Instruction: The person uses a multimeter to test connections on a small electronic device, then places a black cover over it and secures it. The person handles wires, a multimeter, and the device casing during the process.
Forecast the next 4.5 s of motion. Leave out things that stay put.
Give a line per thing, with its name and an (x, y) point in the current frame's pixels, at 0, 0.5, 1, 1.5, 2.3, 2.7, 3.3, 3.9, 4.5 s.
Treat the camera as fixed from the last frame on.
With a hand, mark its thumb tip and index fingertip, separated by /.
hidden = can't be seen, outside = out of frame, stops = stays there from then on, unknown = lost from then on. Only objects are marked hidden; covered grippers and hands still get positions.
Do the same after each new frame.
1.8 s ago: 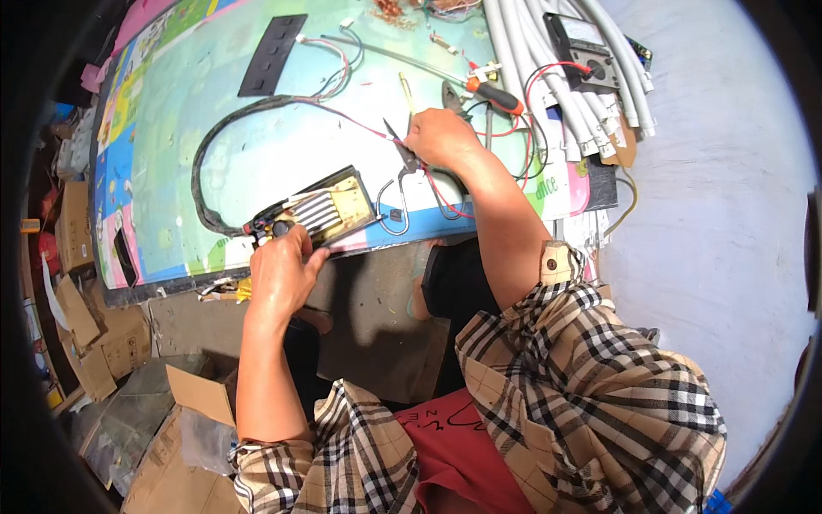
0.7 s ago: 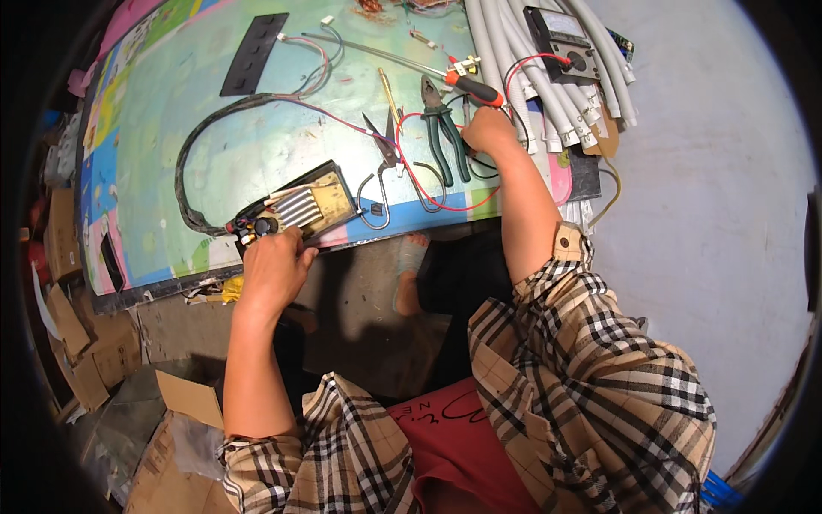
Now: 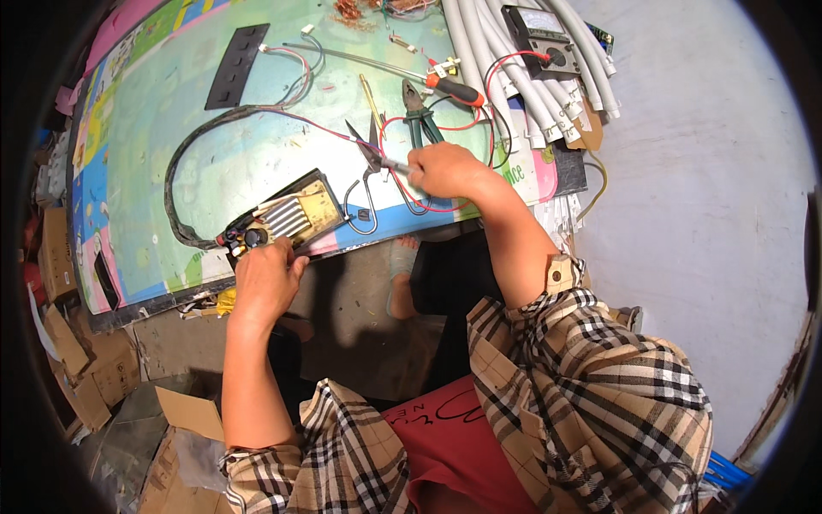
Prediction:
gray multimeter probe with black lead: (401, 167) (467, 80) (432, 102) (405, 118) (460, 89) (512, 70) (502, 90) (313, 193) (321, 193)
gray multimeter probe with red lead: (438, 69) (438, 69) (438, 69) (438, 69) (438, 69) (494, 71) (256, 196) (277, 251) (319, 253)
green-handled pliers: (419, 118) (419, 118) (419, 118) (389, 122) (378, 95) stops
left hand: (303, 260)/(287, 263) (300, 261)/(284, 263) (299, 262)/(284, 261) (300, 262)/(284, 263) (300, 263)/(284, 265) (302, 261)/(287, 261) (336, 257)/(338, 253) (318, 243)/(331, 253) (331, 248)/(341, 261)
right hand: (411, 174)/(420, 171) (456, 103)/(473, 85) (431, 126)/(443, 115) (409, 141)/(418, 138) (465, 104)/(477, 98) (494, 75)/(505, 81) (458, 114)/(448, 125) (324, 198)/(332, 196) (342, 200)/(352, 193)

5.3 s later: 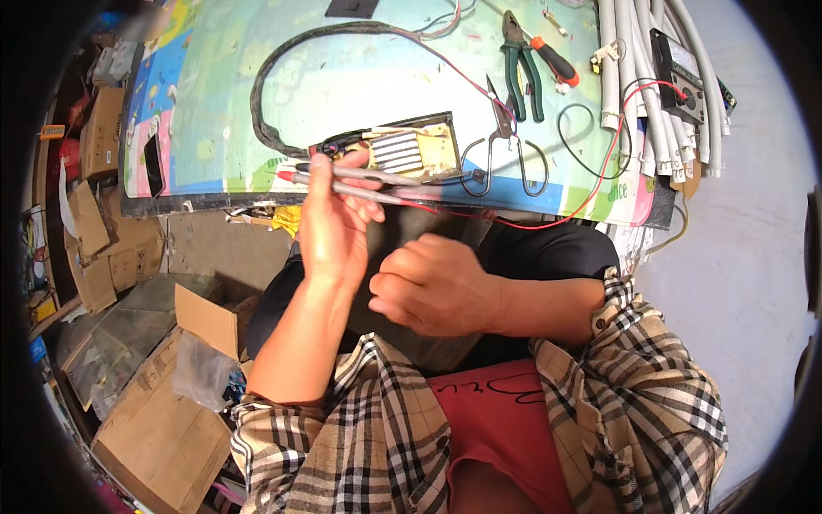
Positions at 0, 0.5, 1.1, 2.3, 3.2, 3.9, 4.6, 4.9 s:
gray multimeter probe with black lead: (349, 172) (410, 189) (502, 120) (452, 131) (442, 142) (446, 133) (425, 145) (416, 143)
gray multimeter probe with red lead: (347, 189) (407, 201) (500, 133) (462, 144) (446, 151) (457, 144) (438, 156) (429, 154)
left hand: (314, 158)/(363, 155) (363, 173)/(405, 166) (486, 261)/(480, 252) (478, 263)/(475, 251) (476, 265)/(473, 249) (481, 264)/(477, 252) (473, 266)/(463, 247) (469, 267)/(460, 252)
right hand: (382, 306)/(384, 288) (391, 214)/(398, 156) (479, 128)/(473, 124) (423, 134)/(415, 138) (418, 144)/(419, 141) (422, 135)/(416, 138) (397, 147)/(394, 149) (390, 144)/(384, 148)

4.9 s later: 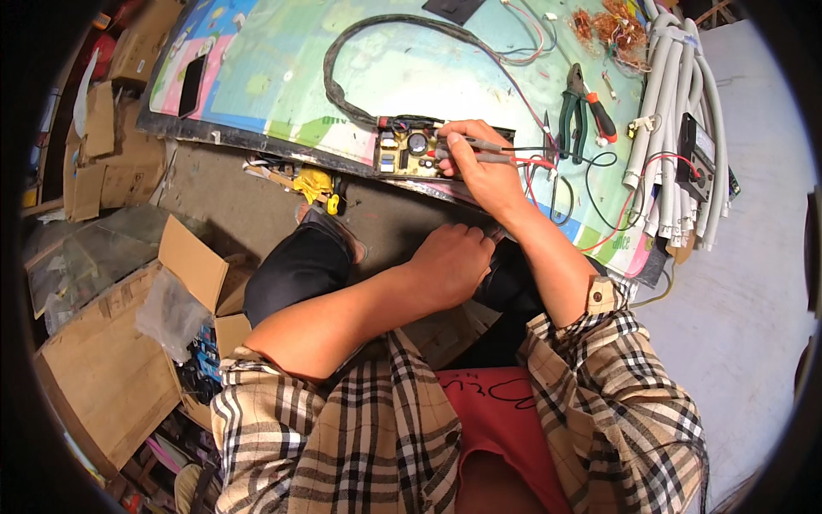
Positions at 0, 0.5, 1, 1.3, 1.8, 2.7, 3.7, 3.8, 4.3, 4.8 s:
black-cased circuit board with cable harness: (426, 149) (426, 149) (426, 149) (426, 149) (426, 149) (435, 143) (267, 55) (271, 58) (288, 48) (402, 68)
gray multimeter probe with black lead: (475, 143) (470, 139) (446, 143) (424, 166) (405, 174) (586, 93) (565, 87) stops
gray multimeter probe with red lead: (482, 157) (476, 153) (457, 154) (431, 177) (406, 186) (585, 105) (566, 99) stops
left hand: (484, 268)/(479, 253) (477, 269)/(474, 251) (474, 266)/(470, 250) (470, 258)/(472, 242) (466, 267)/(466, 243) (420, 174)/(436, 99) (248, 100)/(273, 48) (254, 99)/(282, 45) (284, 90)/(298, 41) (392, 121)/(375, 34)
right hand: (453, 136)/(443, 138) (447, 133)/(439, 138) (425, 141)/(419, 137) (408, 164)/(404, 152) (397, 176)/(400, 162) (580, 79)/(564, 75) (562, 74)/(544, 73) (559, 74)/(541, 73) (556, 74)/(537, 73) (553, 73)/(537, 62)

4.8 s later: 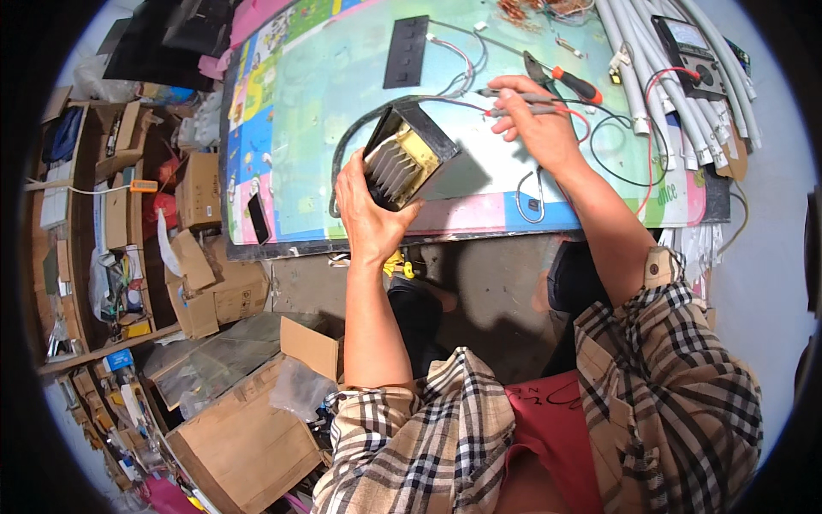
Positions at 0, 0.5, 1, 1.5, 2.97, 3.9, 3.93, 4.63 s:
black-cased circuit board with cable harness: (402, 157) (421, 170) (417, 176) (394, 183) (419, 178) (449, 182) (451, 182) (445, 186)
gray multimeter probe with black lead: (524, 96) (495, 132) (505, 136) (505, 136) (511, 139) (591, 69) (589, 70) (581, 71)
gray multimeter probe with red lead: (530, 111) (499, 142) (512, 141) (513, 140) (518, 142) (593, 84) (591, 84) (585, 83)
left hand: (415, 203)/(361, 150) (427, 201)/(395, 145) (430, 204)/(406, 141) (313, 196)/(318, 199) (378, 205)/(386, 205) (390, 189)/(385, 201) (401, 184)/(396, 194) (532, 147)/(538, 140)
right hand: (506, 92)/(491, 90) (469, 150)/(471, 125) (486, 151)/(486, 132) (485, 147)/(476, 140) (493, 149)/(491, 143) (593, 53)/(570, 54) (590, 53)/(568, 54) (584, 53)/(563, 59)

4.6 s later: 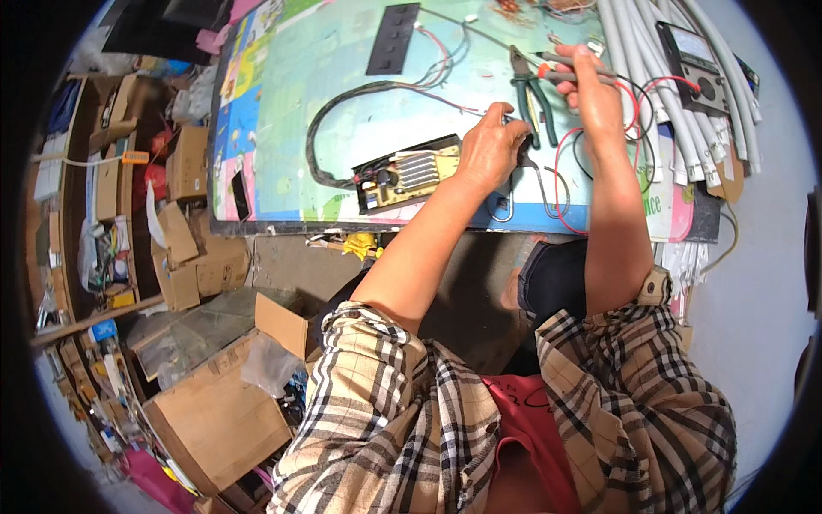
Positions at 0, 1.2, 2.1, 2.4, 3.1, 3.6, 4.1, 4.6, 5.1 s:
gray multimeter probe with black lead: (574, 64) (544, 77) (485, 163) (484, 168) (473, 199) (491, 181) (485, 189) (477, 185) (482, 163)
gray multimeter probe with red lead: (578, 77) (547, 92) (487, 177) (483, 180) (458, 198) (467, 205) (462, 211) (467, 211) (466, 199)
left hand: (517, 139)/(524, 132) (437, 164)/(444, 160) (399, 140)/(407, 139) (400, 141)/(407, 138) (395, 142)/(402, 139) (398, 143)/(406, 142) (402, 145)/(408, 144) stops
right hand: (579, 45)/(557, 51) (541, 66)/(525, 68) (465, 158)/(455, 148) (459, 165)/(453, 151) (446, 192)/(432, 164) (457, 178)/(450, 156) (449, 185)/(445, 171) (448, 182)/(442, 166) (455, 169)/(445, 155)

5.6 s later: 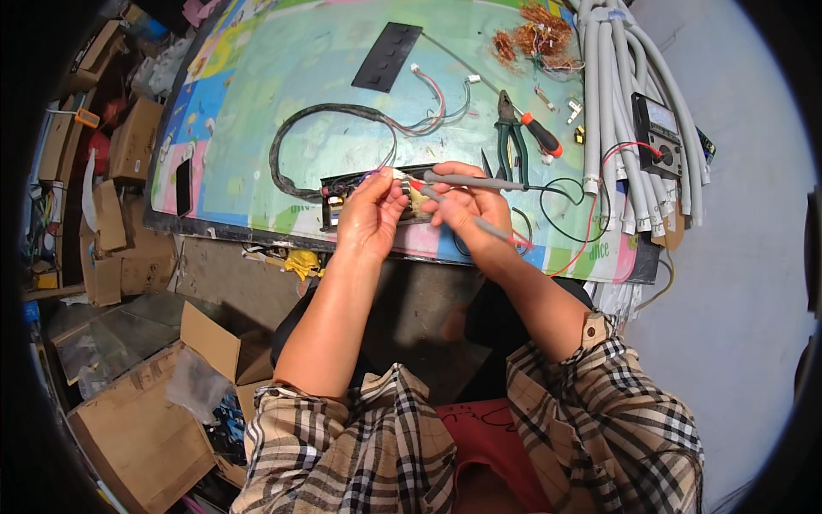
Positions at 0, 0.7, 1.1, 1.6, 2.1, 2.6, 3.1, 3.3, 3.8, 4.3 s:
black-cased circuit board with cable harness: (401, 194) (401, 194) (401, 194) (401, 194) (401, 194) (401, 194) (401, 194) (383, 197) stops
gray multimeter probe with black lead: (475, 182) (534, 161) (539, 148) stops
gray multimeter probe with red lead: (467, 216) (541, 186) (542, 172) (535, 172) stops
left hand: (382, 168)/(385, 170) (427, 189)/(428, 190) (477, 220)/(478, 224) (486, 238)/(477, 210) (473, 256)/(476, 223) (425, 224)/(416, 222) (300, 191)/(294, 180) (295, 192)/(281, 189) (277, 173)/(287, 185) (277, 168)/(281, 170)
right hand: (444, 198)/(437, 170) (533, 151)/(505, 156) (533, 139)/(517, 135) (520, 142)/(510, 138) stops

